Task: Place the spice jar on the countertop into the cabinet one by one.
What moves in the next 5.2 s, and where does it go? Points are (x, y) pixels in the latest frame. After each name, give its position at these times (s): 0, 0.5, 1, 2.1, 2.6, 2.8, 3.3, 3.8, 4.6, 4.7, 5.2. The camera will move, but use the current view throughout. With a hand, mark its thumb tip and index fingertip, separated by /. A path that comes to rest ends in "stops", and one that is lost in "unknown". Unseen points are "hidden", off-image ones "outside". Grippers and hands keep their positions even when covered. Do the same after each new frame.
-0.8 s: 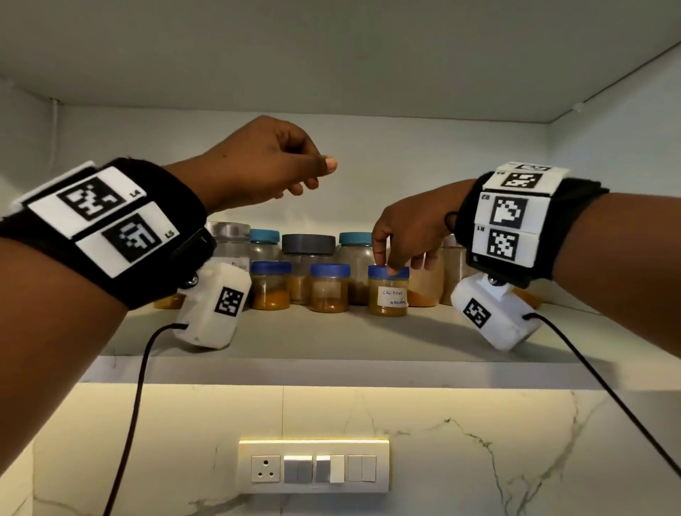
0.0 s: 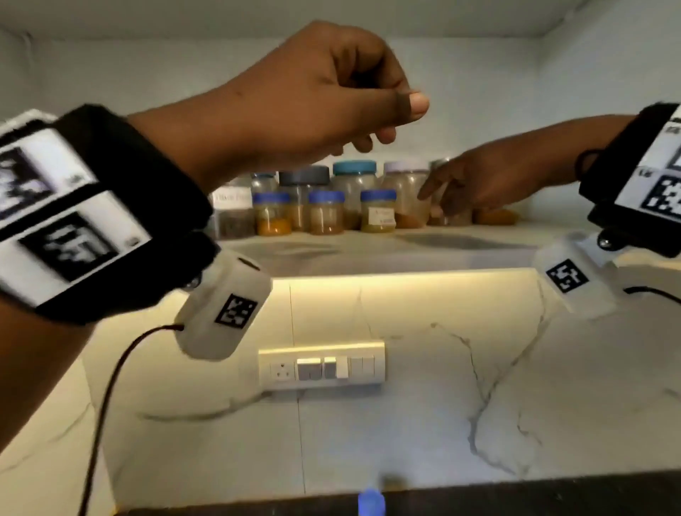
small blue-lidded jar of tan spice: (371, 505) (371, 505) (371, 505) (371, 505) (371, 494) (370, 487) (368, 455) (503, 229) (482, 185) (472, 188) (459, 207)
left hand: (422, 91)/(409, 108) outside unknown
right hand: (433, 214)/(419, 203) (436, 235)/(439, 262) unknown

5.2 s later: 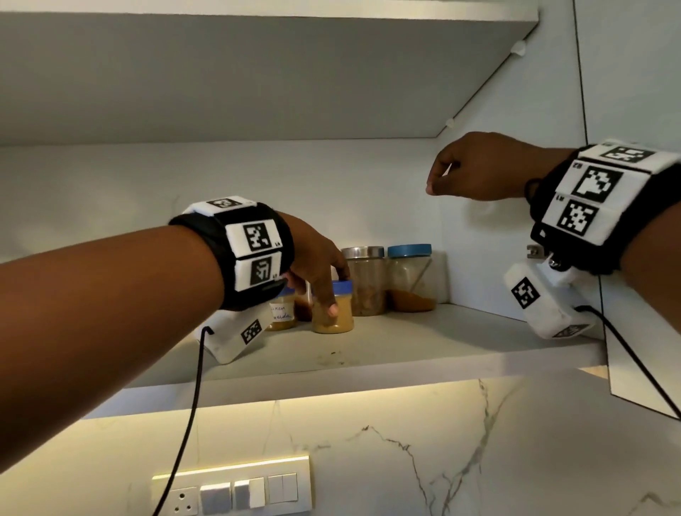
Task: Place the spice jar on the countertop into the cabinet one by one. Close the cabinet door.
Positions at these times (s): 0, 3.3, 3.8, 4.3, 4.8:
small blue-lidded jar of tan spice: (333, 307) (315, 307) (315, 307) (315, 307) hidden
brown cabinet door with QR code sheet: (638, 106) (638, 106) (638, 106) (472, 41) hidden

